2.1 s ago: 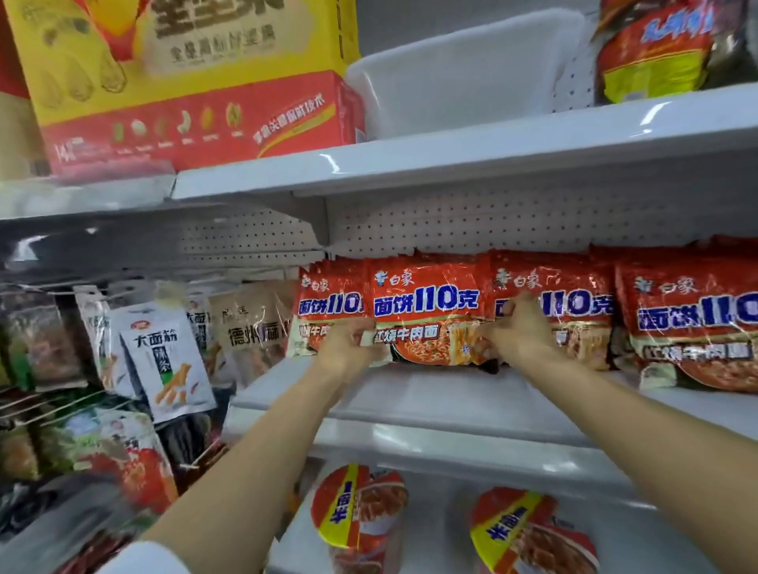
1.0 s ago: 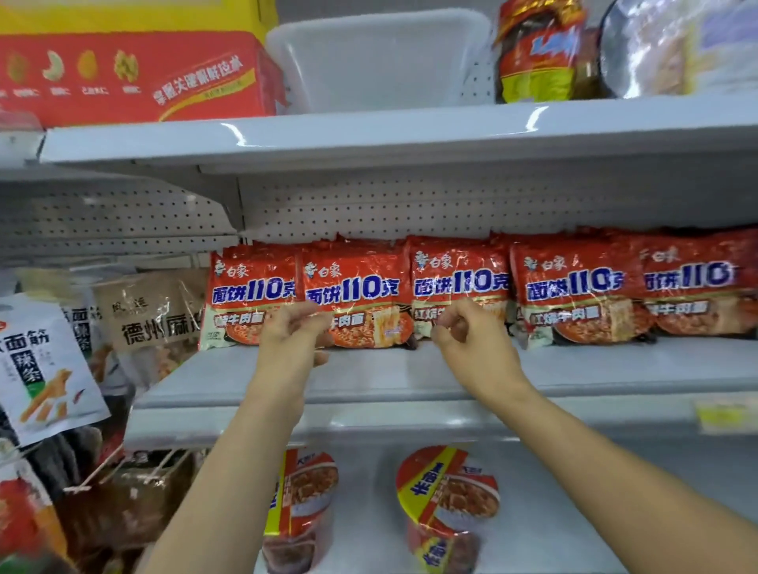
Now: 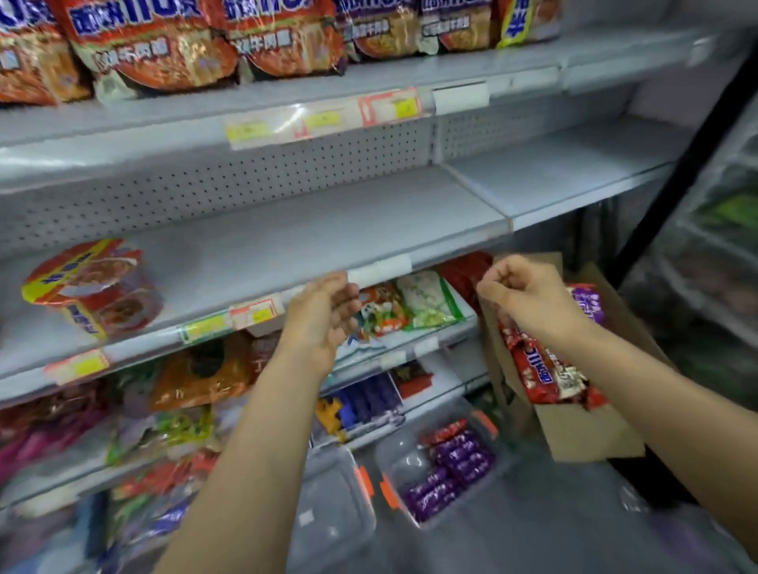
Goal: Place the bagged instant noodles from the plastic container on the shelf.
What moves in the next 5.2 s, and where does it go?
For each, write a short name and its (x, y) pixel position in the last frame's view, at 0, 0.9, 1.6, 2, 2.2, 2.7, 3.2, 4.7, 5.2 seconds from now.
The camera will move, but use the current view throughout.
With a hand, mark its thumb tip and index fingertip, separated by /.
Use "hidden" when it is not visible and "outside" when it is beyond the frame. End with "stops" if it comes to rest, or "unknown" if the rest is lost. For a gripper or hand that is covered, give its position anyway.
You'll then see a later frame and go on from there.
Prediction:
purple instant noodle bag: (431, 495) (431, 495) (431, 495) (431, 495) (431, 495) (422, 497) (416, 483) (398, 353) (391, 270)
purple instant noodle bag: (425, 484) (425, 484) (425, 484) (425, 484) (425, 484) (415, 485) (408, 470) hidden hidden
left hand: (346, 277)/(347, 275) (428, 357)/(434, 355) (431, 470)/(435, 469) (433, 493)/(431, 488) (432, 494)/(430, 487) (424, 494)/(423, 488) (415, 484)/(415, 480) (409, 359)/(378, 359) (396, 281)/(354, 282)
right hand: (481, 286)/(490, 290) (491, 374)/(497, 376) (453, 471)/(453, 469) (440, 479)/(435, 478) (435, 482)/(428, 475) (437, 498)/(415, 471) (429, 483)/(418, 463) (439, 272)/(435, 283) (447, 224)/(454, 236)

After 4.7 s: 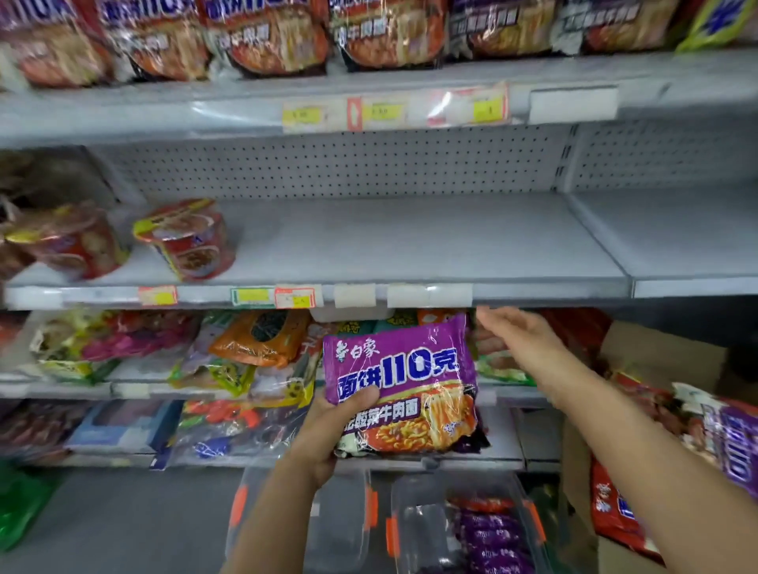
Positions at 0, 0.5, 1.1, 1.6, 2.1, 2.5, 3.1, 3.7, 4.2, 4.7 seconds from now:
purple instant noodle bag: (403, 388) (395, 291) (392, 223) (478, 105) outside outside outside outside outside outside
purple instant noodle bag: hidden hidden hidden (344, 147) (503, 8) outside outside outside outside outside
left hand: (393, 401)/(376, 386) (369, 303)/(351, 291) (379, 219)/(349, 218) (369, 116)/(381, 133) (480, 0)/outside outside outside outside (536, 42)/outside (528, 47)/outside
right hand: (472, 312)/(469, 324) (472, 253)/(477, 270) (427, 199)/(432, 197) (534, 80)/(513, 86) outside outside outside outside outside (636, 9)/outside

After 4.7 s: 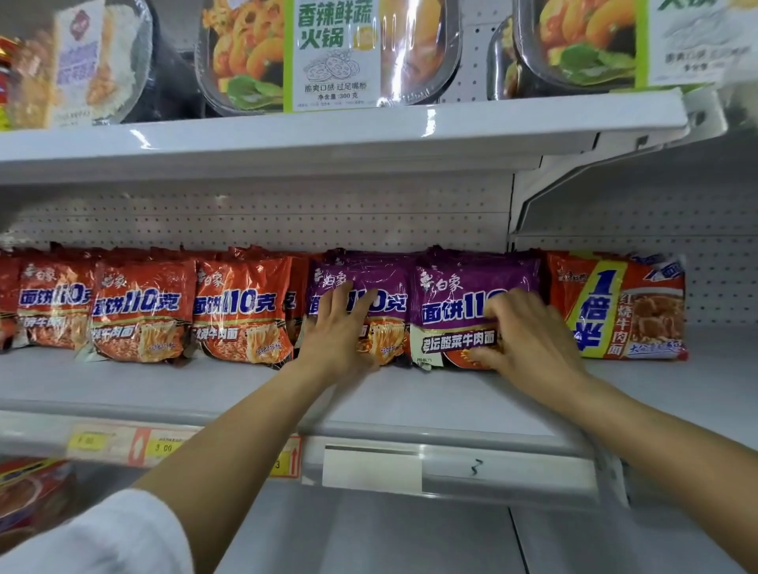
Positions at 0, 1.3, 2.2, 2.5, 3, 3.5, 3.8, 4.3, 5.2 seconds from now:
purple instant noodle bag: (474, 311) (448, 330) stops
left hand: (379, 360)/(370, 284) (219, 500)/(227, 478) outside outside outside outside outside outside outside
right hand: (467, 349)/(489, 312) (256, 490)/(268, 490) outside outside outside outside outside outside outside

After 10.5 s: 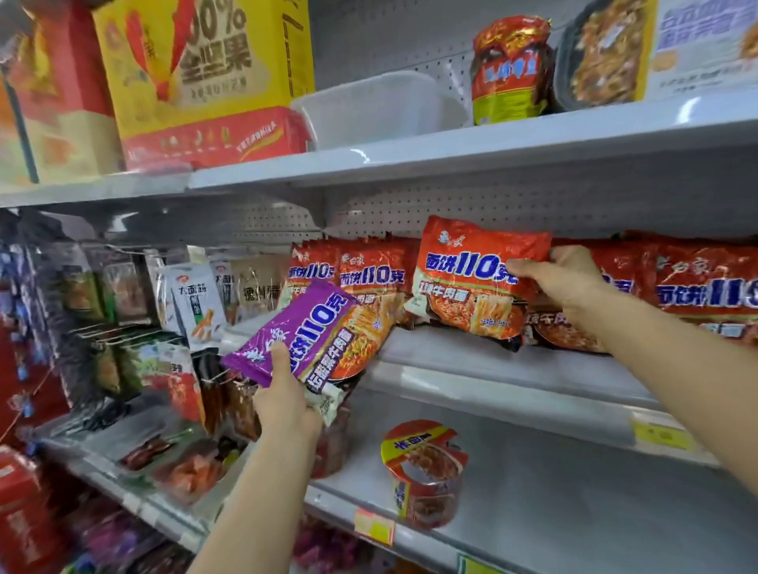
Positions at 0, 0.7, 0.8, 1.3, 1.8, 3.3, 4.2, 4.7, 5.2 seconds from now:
purple instant noodle bag: (311, 348) (327, 331) (330, 329) (358, 325) (455, 317) outside outside stops
red instant noodle bag: (476, 281) (461, 291) (459, 291) (457, 288) (436, 278) stops
left hand: (283, 339)/(294, 357) (303, 323)/(308, 334) (307, 320)/(312, 331) (331, 316)/(336, 330) (431, 303)/(437, 317) outside outside outside outside
right hand: (501, 268)/(511, 262) (478, 281)/(514, 241) (460, 296)/(502, 236) (462, 296)/(485, 247) (539, 307)/(542, 316) outside outside outside outside

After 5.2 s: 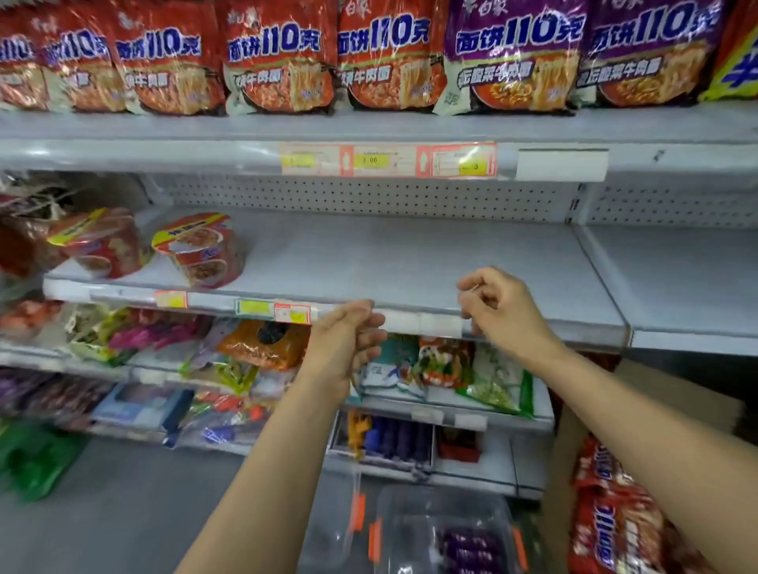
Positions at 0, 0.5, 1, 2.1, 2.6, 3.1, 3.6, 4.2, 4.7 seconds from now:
pair of purple instant noodle bags: (473, 548) (473, 548) (473, 548) (454, 532) (453, 534) (436, 517) (422, 528) (379, 531) (324, 452)
left hand: (369, 307)/(375, 307) (394, 472)/(399, 473) (424, 550)/(428, 551) (440, 536)/(448, 535) (427, 542)/(431, 541) (394, 526)/(394, 519) (405, 536)/(398, 504) (359, 538)/(345, 503) (301, 472)/(306, 450)
right hand: (463, 295)/(461, 292) (464, 474)/(459, 475) (471, 571)/outside (463, 558)/(460, 522) (464, 545)/(460, 523) (438, 526)/(431, 499) (429, 525)/(414, 504) (365, 500)/(378, 447) (410, 397)/(408, 431)

